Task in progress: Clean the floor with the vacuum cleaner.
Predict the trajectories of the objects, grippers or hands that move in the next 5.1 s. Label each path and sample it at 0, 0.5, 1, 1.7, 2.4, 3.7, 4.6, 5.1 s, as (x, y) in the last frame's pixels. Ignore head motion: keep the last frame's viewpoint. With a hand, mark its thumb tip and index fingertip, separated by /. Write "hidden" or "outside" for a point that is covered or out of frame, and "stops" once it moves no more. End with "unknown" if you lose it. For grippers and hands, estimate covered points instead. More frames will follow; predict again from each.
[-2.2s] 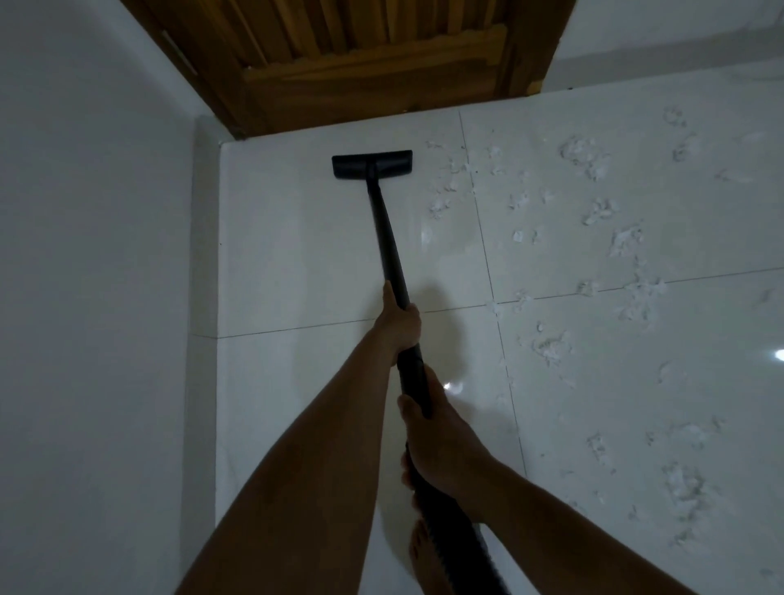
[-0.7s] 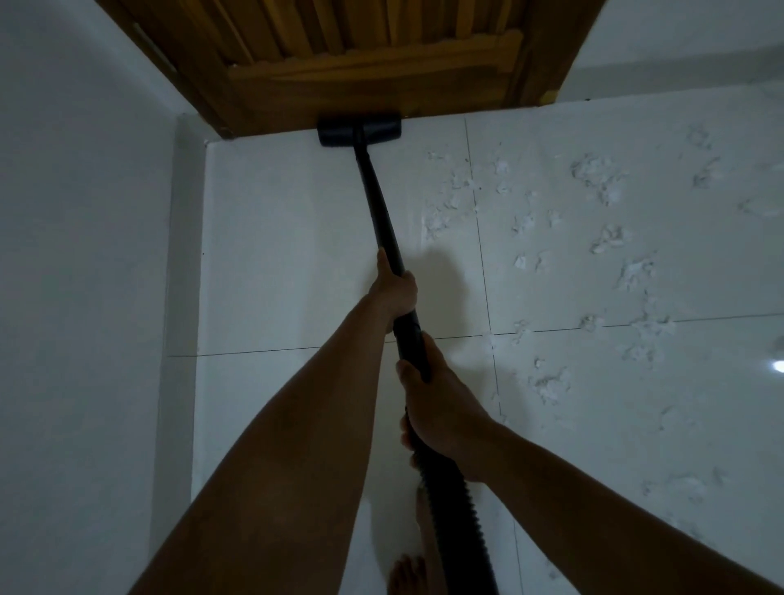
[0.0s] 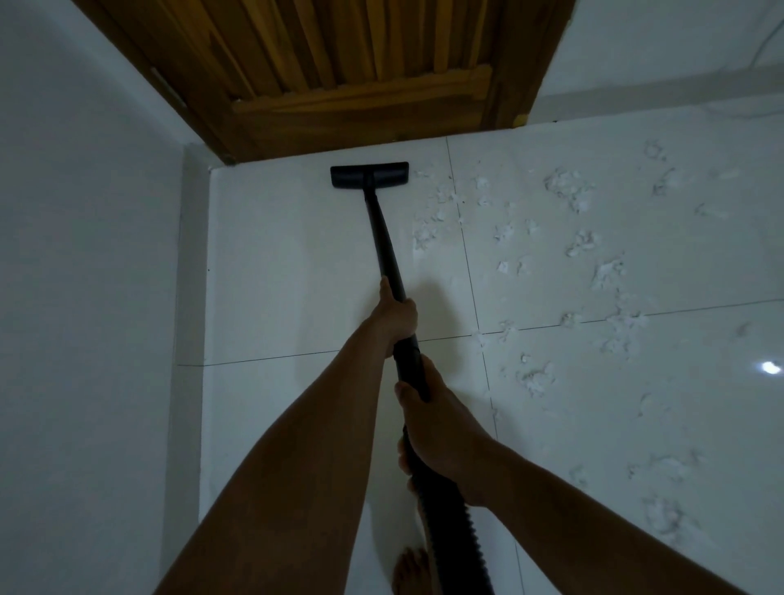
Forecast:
black vacuum wand with floor nozzle and hose: (390, 270) (376, 349) (358, 312) (364, 430) outside outside outside outside
left hand: (410, 300)/(383, 275) (399, 377)/(371, 348) (378, 332)/(355, 307) (389, 446)/(360, 411) outside outside outside outside
right hand: (398, 383)/(403, 347) (389, 494)/(402, 439) (367, 423)/(375, 385) (380, 592)/(389, 530) outside outside outside unknown

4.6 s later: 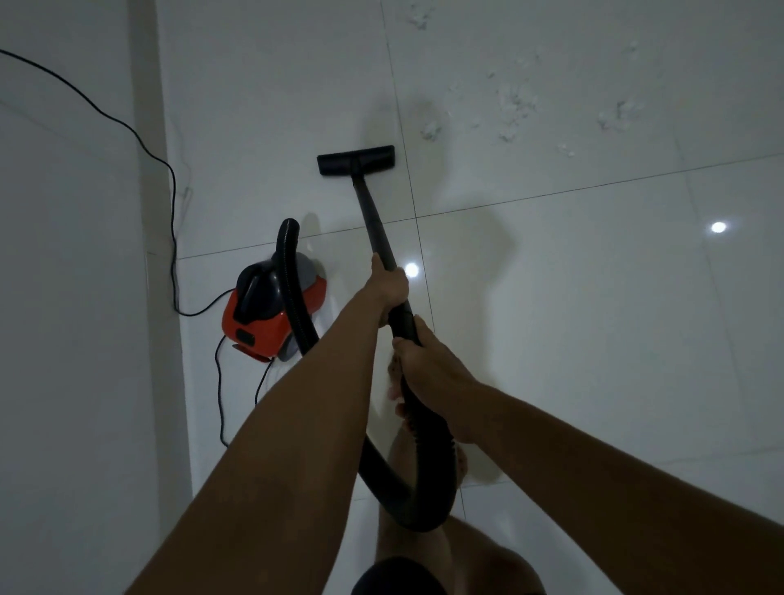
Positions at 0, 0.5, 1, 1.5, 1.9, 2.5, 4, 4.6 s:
black vacuum wand with floor nozzle and hose: (381, 248) (413, 267) (415, 263) (411, 256) (409, 232) (406, 188) (402, 74) (409, 27)
red and black vacuum canister: (270, 307) (270, 307) (270, 307) (270, 307) (270, 307) (270, 307) (288, 171) (303, 128)
left hand: (402, 273)/(374, 253) (431, 291)/(405, 269) (433, 291)/(408, 271) (428, 282)/(403, 261) (425, 262)/(402, 242) (422, 221)/(399, 202) (419, 109)/(396, 100) (425, 65)/(401, 57)
right hand: (394, 345)/(392, 328) (418, 366)/(421, 335) (430, 366)/(439, 332) (420, 354)/(429, 323) (419, 328)/(428, 300) (415, 278)/(429, 251) (415, 148)/(428, 125) (427, 91)/(438, 74)

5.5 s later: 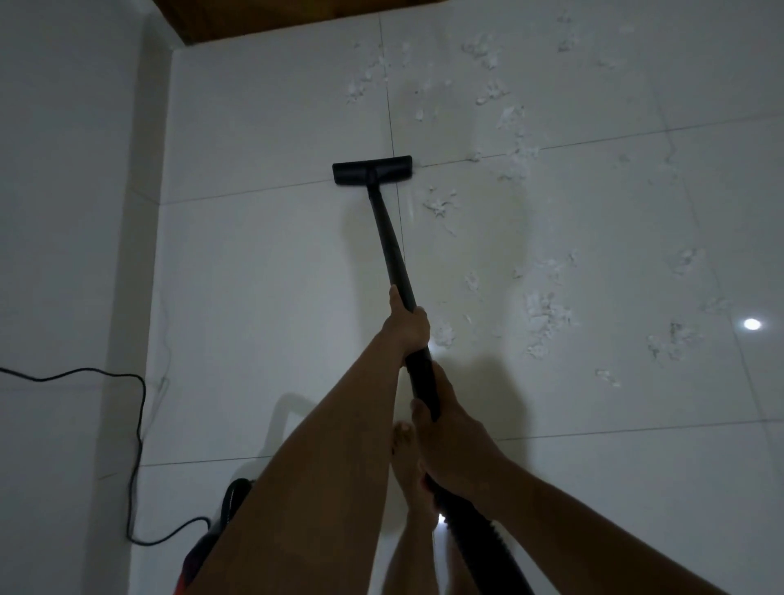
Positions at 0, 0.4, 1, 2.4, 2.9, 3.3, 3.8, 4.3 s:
black vacuum wand with floor nozzle and hose: (398, 276) (378, 228) (360, 177) (367, 141) (343, 112) (338, 114) (345, 114) (345, 92)
left hand: (420, 308)/(392, 284) (402, 264)/(375, 245) (381, 212)/(359, 196) (385, 174)/(361, 164) (363, 149)/(350, 138) (359, 147)/(338, 142) (365, 152)/(346, 140) (364, 131)/(346, 119)
right hand: (414, 395)/(429, 349) (388, 330)/(405, 294) (362, 264)/(381, 236) (367, 215)/(379, 203) (333, 183)/(351, 168) (328, 174)/(354, 154) (337, 183)/(360, 162) (336, 162)/(358, 140)

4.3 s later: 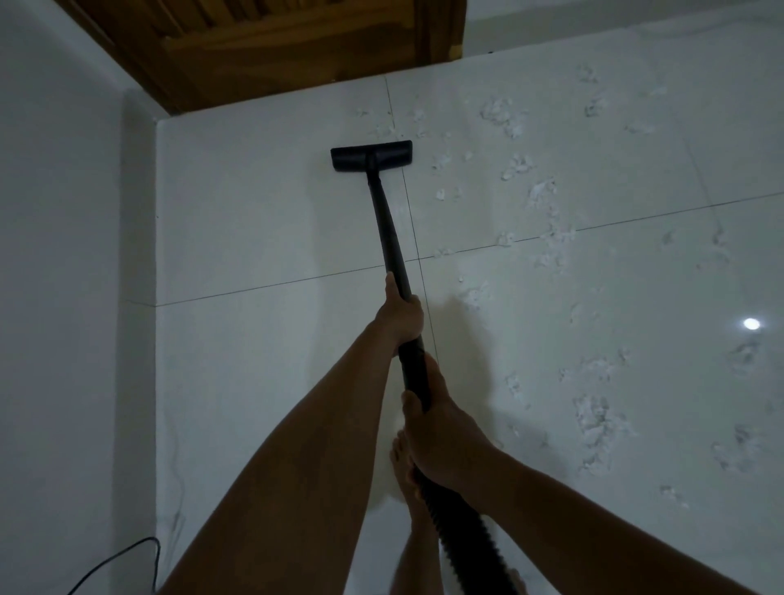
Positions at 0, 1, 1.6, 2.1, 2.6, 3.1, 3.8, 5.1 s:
black vacuum wand with floor nozzle and hose: (396, 265) (382, 206) (375, 184) (366, 168) (338, 149) (339, 92) (342, 52) (383, 233)
left hand: (414, 296)/(388, 271) (402, 243)/(378, 223) (395, 220)/(372, 200) (386, 205)/(363, 184) (368, 200)/(345, 177) (369, 149)/(344, 132) (366, 100)/(343, 94) (407, 273)/(379, 248)
right hand: (405, 389)/(423, 343) (389, 312)/(409, 275) (379, 283)/(400, 251) (368, 260)/(385, 229) (333, 234)/(353, 208) (347, 160)/(363, 139) (338, 105)/(361, 88) (375, 365)/(404, 301)

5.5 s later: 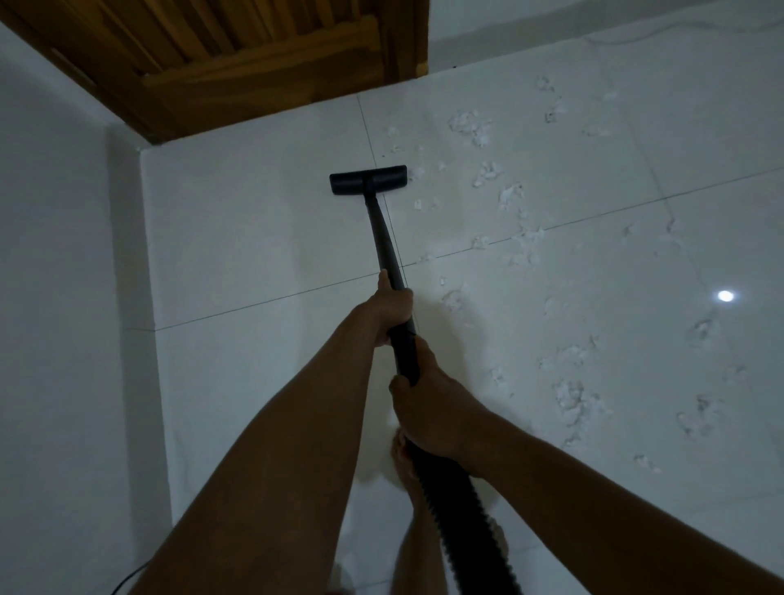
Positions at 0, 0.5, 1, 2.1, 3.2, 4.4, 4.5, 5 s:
black vacuum wand with floor nozzle and hose: (390, 264) (370, 254) (330, 224) (369, 293) outside outside outside outside
left hand: (408, 292)/(382, 269) (391, 282)/(366, 262) (354, 254)/(330, 236) (391, 318)/(362, 295) outside outside outside outside
right hand: (396, 374)/(411, 321) (377, 363)/(392, 313) (343, 318)/(351, 276) (394, 411)/(400, 355) outside outside outside outside

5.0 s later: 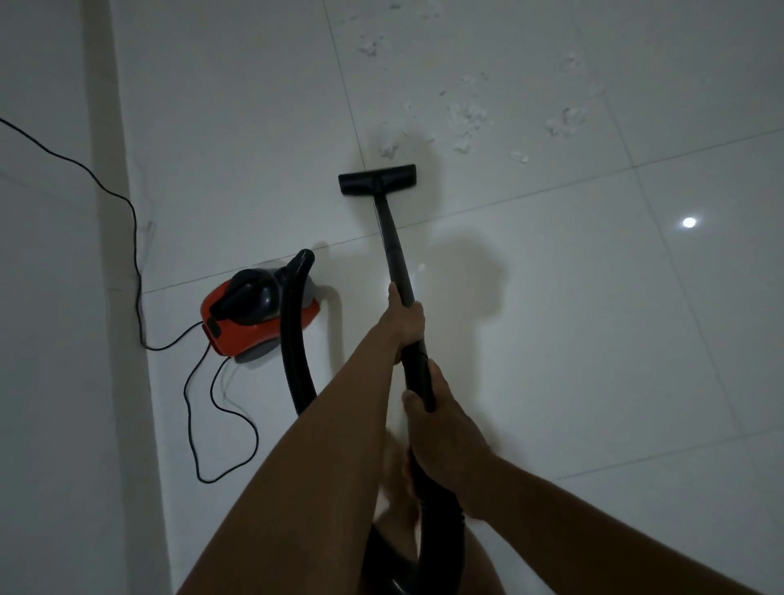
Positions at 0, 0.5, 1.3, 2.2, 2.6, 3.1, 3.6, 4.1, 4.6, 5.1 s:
black vacuum wand with floor nozzle and hose: (398, 272) (388, 302) (392, 283) (400, 206) (399, 168) (410, 180) (414, 169) (396, 118) (397, 88) (410, 46)
red and black vacuum canister: (256, 312) (258, 318) (258, 318) (262, 280) (267, 257) (271, 255) (271, 255) (263, 223) (266, 204) (279, 174)
left hand: (417, 307)/(389, 283) (402, 319)/(378, 295) (410, 313)/(386, 290) (418, 238)/(394, 221) (415, 202)/(391, 187) (429, 218)/(403, 201) (434, 208)/(408, 192) (414, 157)/(391, 144) (414, 127)/(390, 116) (428, 87)/(401, 80)
right hand: (408, 388)/(419, 351) (384, 408)/(405, 373) (392, 399)/(413, 364) (407, 298)/(420, 275) (406, 254)/(423, 230) (422, 269)/(434, 246) (431, 254)/(442, 230) (404, 190)/(416, 169) (409, 152)/(421, 135) (434, 97)/(439, 81)

